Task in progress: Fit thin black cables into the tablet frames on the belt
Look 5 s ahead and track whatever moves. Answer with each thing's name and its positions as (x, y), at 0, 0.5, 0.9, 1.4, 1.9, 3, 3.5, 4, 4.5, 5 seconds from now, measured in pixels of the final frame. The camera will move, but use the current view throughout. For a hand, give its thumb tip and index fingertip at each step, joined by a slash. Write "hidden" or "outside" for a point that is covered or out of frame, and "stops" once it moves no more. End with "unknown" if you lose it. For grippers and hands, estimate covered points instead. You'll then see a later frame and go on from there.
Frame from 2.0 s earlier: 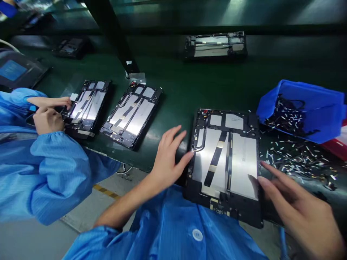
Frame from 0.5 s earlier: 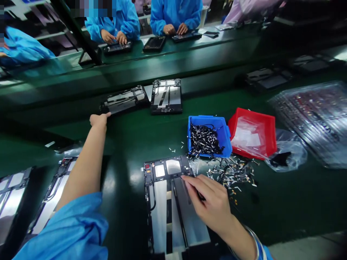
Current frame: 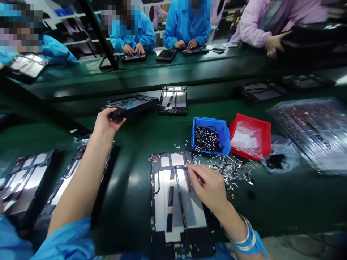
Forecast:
open black tablet frame: (132, 106) (169, 197) (176, 206) (170, 220) (171, 215) stops
thin black cable: hidden hidden hidden hidden (221, 144) (192, 175) (200, 170) (213, 162) (163, 212) (146, 194)
left hand: (116, 112)/(116, 111) outside/(157, 245) (142, 213)/(138, 189) (146, 227)/(136, 198) (130, 203)/(129, 183) (192, 178)/(200, 185) (191, 181)/(201, 172) (195, 189)/(204, 168) (144, 203)/(153, 179) (127, 232)/(142, 218)
right hand: (193, 169)/(185, 167) (192, 180)/(187, 170) (192, 184)/(192, 170) (201, 182)/(197, 173) (220, 137)/(219, 139) (195, 178)/(189, 179) (207, 177)/(201, 175) (217, 174)/(212, 165) (162, 204)/(166, 206) (141, 202)/(152, 205)

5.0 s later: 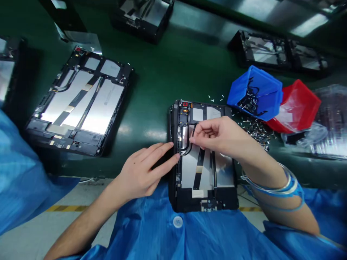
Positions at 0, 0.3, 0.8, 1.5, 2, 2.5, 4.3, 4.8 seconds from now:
open black tablet frame: (262, 50) (262, 50) (262, 50) (262, 50) (262, 50) (262, 50) (225, 26) (266, 16)
left hand: (159, 166)/(178, 156) (162, 163)/(179, 157) (172, 163)/(181, 157) (185, 176)/(186, 155) (187, 180)/(188, 154) (186, 178)/(188, 153) (197, 40)/(194, 26) (235, 51)/(223, 49)
right hand: (184, 141)/(197, 145) (186, 139)/(197, 146) (189, 137)/(194, 139) (191, 134)/(192, 136) (201, 144)/(189, 138) (204, 136)/(188, 128) (236, 135)/(222, 131) (245, 128)/(241, 109)

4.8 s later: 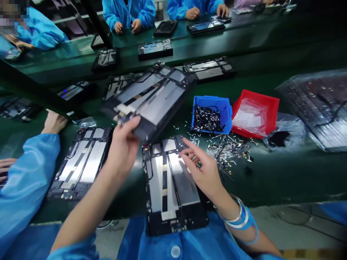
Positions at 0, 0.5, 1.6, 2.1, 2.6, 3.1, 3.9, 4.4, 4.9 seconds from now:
open black tablet frame: (149, 100) (166, 194) (176, 189) stops
open black tablet frame: (209, 69) (209, 69) (209, 69) (209, 69) (209, 69) (209, 69) (209, 69) (167, 71) hidden
thin black cable: hidden hidden (207, 138) (180, 154) (197, 140) (180, 160) (190, 145) (188, 152) (202, 146)
left hand: (142, 118)/(142, 115) (114, 212)/(121, 186) (178, 155)/(186, 154) (182, 161)/(186, 155) (179, 158)/(186, 148) (177, 165)/(191, 148) (155, 97)/(146, 84) (153, 82)/(149, 80) unknown
right hand: (182, 156)/(178, 140) (175, 178)/(173, 166) (208, 130)/(203, 131) (184, 154)/(177, 153) (205, 148)/(195, 144) (183, 160)/(181, 165) (194, 142)/(189, 143) (194, 145)/(188, 144) (207, 142)/(202, 143)

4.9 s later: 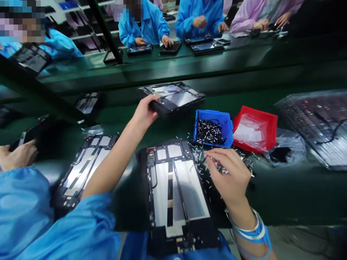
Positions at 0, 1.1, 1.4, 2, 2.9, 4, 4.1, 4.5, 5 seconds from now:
open black tablet frame: hidden (169, 202) (169, 202) (169, 202) (169, 202) (169, 202) (169, 202) (149, 202) (146, 106)
thin black cable: (204, 159) (134, 189) (135, 186) (135, 185) (139, 184) (139, 185) (139, 185) (128, 176) hidden
right hand: (209, 155)/(204, 156) (134, 202)/(130, 184) (137, 196)/(128, 185) (138, 192)/(129, 179) (141, 175)/(140, 181) (146, 187)/(144, 175) (159, 187)/(153, 172) (176, 194)/(174, 171) (202, 137)/(198, 135)

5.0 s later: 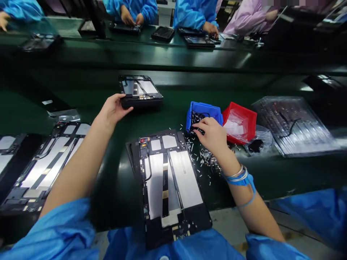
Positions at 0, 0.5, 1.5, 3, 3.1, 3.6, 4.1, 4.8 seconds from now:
open black tablet frame: (140, 90) (93, 96) stops
thin black cable: hidden hidden (206, 112) (177, 155) (178, 156) (180, 157) (189, 145) (139, 175)
left hand: (128, 88)/(124, 92) (142, 99)/(143, 93) (164, 135)/(168, 132) (176, 162)/(181, 141) (177, 164)/(182, 139) (175, 164)/(182, 146) (180, 163)/(181, 136) (124, 199)/(130, 184)
right hand: (196, 128)/(192, 127) (215, 108)/(214, 111) (208, 115)/(204, 112) (181, 158)/(177, 157) (181, 158)/(178, 157) (184, 159)/(181, 157) (199, 154)/(192, 148) (134, 182)/(146, 178)

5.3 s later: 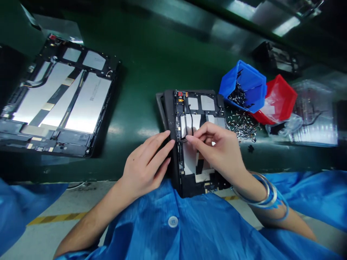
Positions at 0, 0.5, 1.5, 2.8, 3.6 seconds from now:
left hand: (166, 158)/(178, 143) (164, 159)/(181, 145) (164, 154)/(180, 145) (176, 155)/(188, 147) (175, 156)/(189, 147)
right hand: (185, 136)/(194, 143) (184, 137)/(191, 145) (185, 138)/(193, 145) (187, 130)/(190, 133) (203, 135)/(184, 133)

